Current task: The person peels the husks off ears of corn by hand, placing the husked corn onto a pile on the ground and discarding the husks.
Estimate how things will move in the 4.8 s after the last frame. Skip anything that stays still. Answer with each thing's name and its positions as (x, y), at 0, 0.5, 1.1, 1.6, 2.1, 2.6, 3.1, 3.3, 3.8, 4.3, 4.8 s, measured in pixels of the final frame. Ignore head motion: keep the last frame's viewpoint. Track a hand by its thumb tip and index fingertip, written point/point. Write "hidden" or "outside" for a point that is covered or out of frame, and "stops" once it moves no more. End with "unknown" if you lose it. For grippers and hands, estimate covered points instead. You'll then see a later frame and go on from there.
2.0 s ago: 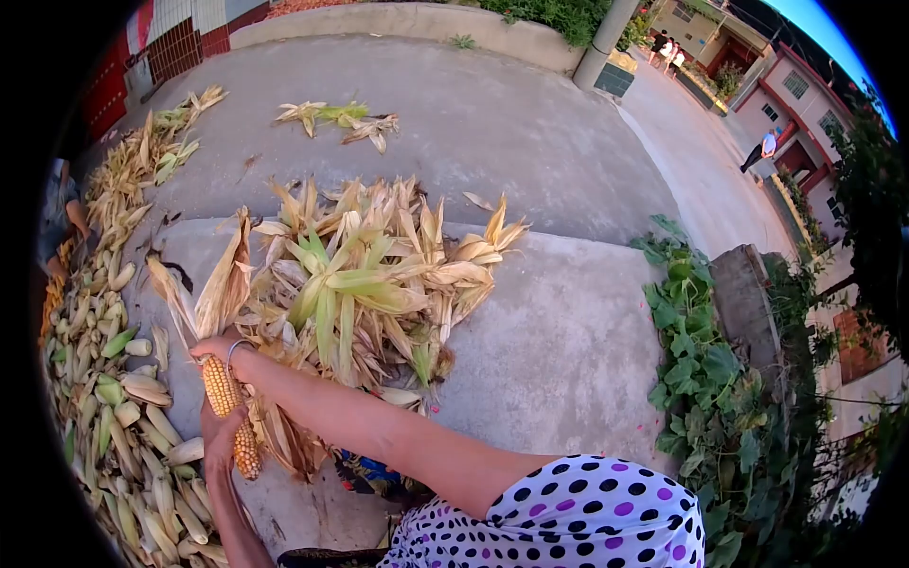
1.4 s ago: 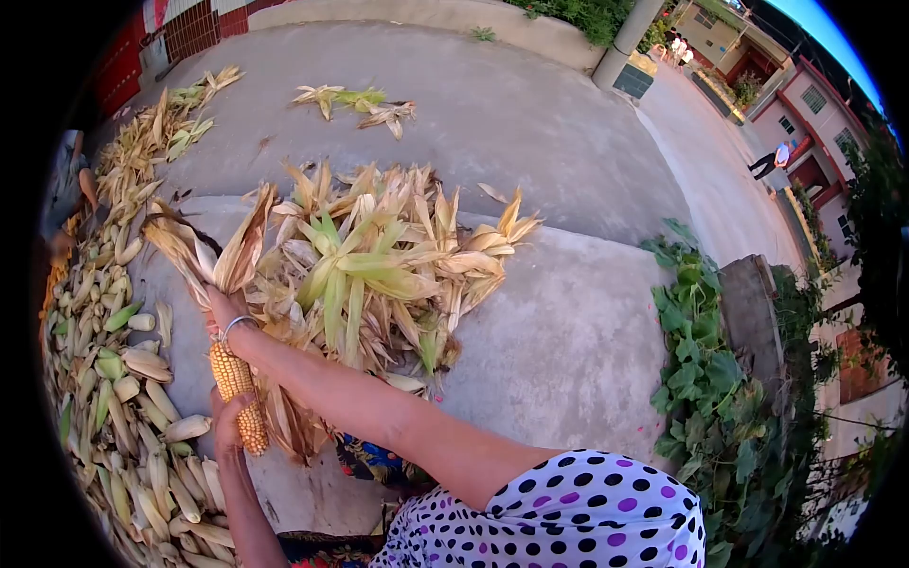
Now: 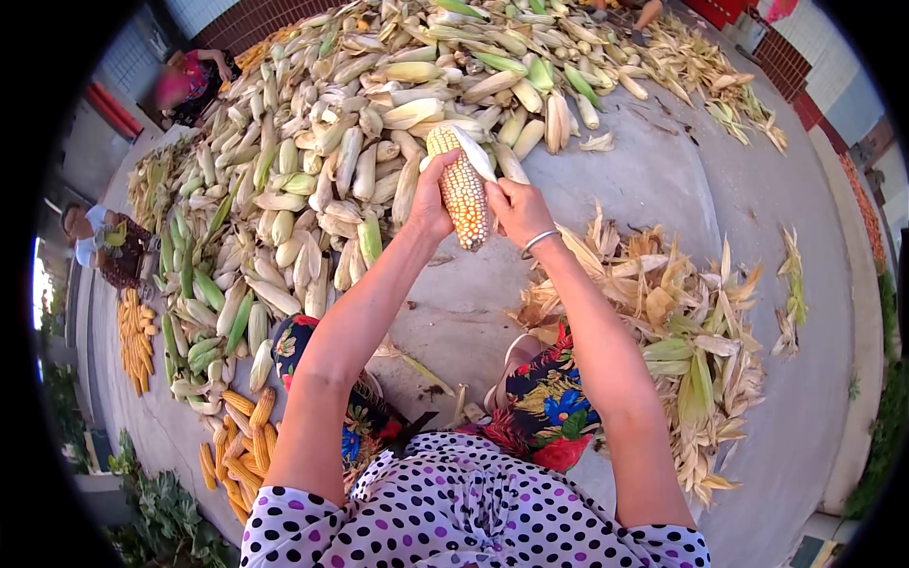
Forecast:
ear of corn with pale orange kernels: (460, 192) (444, 264) (235, 387) (261, 410) stops
large ear of yellow corn: hidden (317, 297) (317, 297) (317, 297) (325, 288) (360, 264) (375, 227) (370, 212) (348, 209) (283, 216) (265, 247)
white husk leaf: (476, 153) (469, 145) (553, 234) hidden hidden hidden hidden hidden hidden hidden hidden
left hand: (454, 152)/(472, 157) (452, 261)/(438, 235) (238, 388)/(234, 369) (290, 312)/(287, 309) (340, 298)/(330, 308) (370, 284)/(381, 282) (392, 286)/(372, 267) (386, 270)/(367, 248) (347, 203)/(368, 211) (252, 224)/(281, 192) (260, 210)/(273, 220)
right hand: (489, 187)/(491, 202) (466, 150)/(468, 158) (561, 242)/(570, 232) (449, 234)/(456, 231) (435, 236)/(444, 231) (363, 226)/(383, 233) (368, 155)/(381, 177) (361, 140)/(364, 164) (345, 129)/(339, 154) (310, 160)/(308, 195) (277, 244)/(290, 268)

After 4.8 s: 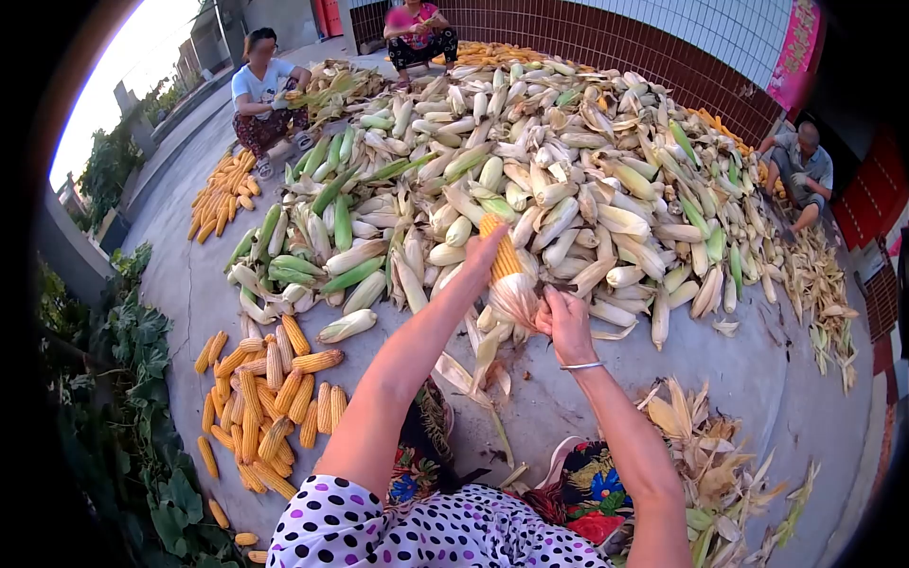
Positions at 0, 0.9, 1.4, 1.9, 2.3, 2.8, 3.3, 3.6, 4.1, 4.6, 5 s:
large ear of yellow corn: (504, 266) (528, 246) (564, 305) (565, 325) (562, 311) (600, 344) (382, 304) (294, 328) stops
ear of yellow corn with tan husk: (525, 227) (525, 227) (525, 227) (525, 227) (525, 227) (525, 227) (525, 227) (525, 227) (524, 229) (533, 230) (570, 275)
white corn husk with brown silk: (517, 300) (607, 287) (647, 235) (662, 247) (677, 242) (708, 264) (745, 423) (729, 447) stops
left hand: (504, 224)/(500, 237) (529, 231)/(524, 221) (577, 327)/(565, 289) (567, 349)/(574, 320) (556, 336)/(568, 315) (623, 360)/(630, 359) (398, 316)/(382, 306) (329, 320)/(320, 314) (517, 247)/(503, 253) (539, 218)/(535, 230) (551, 245)/(541, 256)
right hand: (549, 286)/(548, 314) (588, 262)/(555, 280) (605, 262)/(597, 263) (627, 263)/(614, 261) (640, 247)/(631, 253) (696, 246)/(686, 260) (760, 391)/(745, 393) (739, 336)/(728, 338) (685, 288)/(676, 288) (641, 280)/(638, 283) (562, 297)/(579, 263)

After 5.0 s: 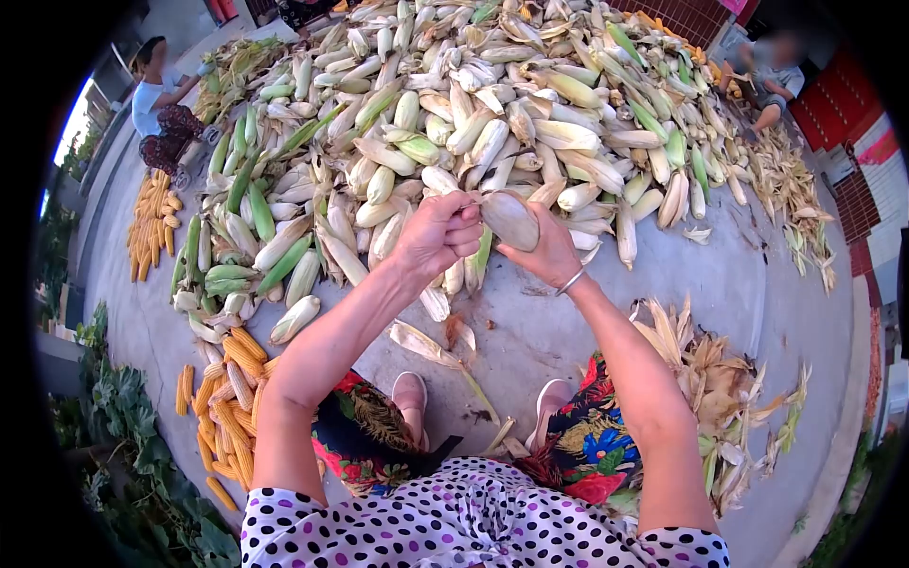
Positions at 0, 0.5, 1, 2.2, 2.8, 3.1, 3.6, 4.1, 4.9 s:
ear of yellow corn with tan husk: (508, 222) (515, 239) (504, 239) (643, 251) (549, 252) (493, 290) (507, 313) (477, 271) (504, 300)
left hand: (473, 197)/(460, 216) (494, 226)/(464, 260) (502, 222)/(500, 233) (513, 373)/(501, 368) (509, 250)/(548, 288) (490, 240)/(526, 267) (509, 284)/(527, 316) (486, 261)/(501, 250) (524, 332)/(517, 290)
right hand: (503, 252)/(518, 205) (510, 277)/(491, 247) (530, 198)/(492, 202) (701, 204)/(675, 207) (584, 183)/(550, 207) (518, 208)/(525, 245) (673, 196)/(659, 206) (527, 243)/(511, 247) (527, 214)/(518, 216)

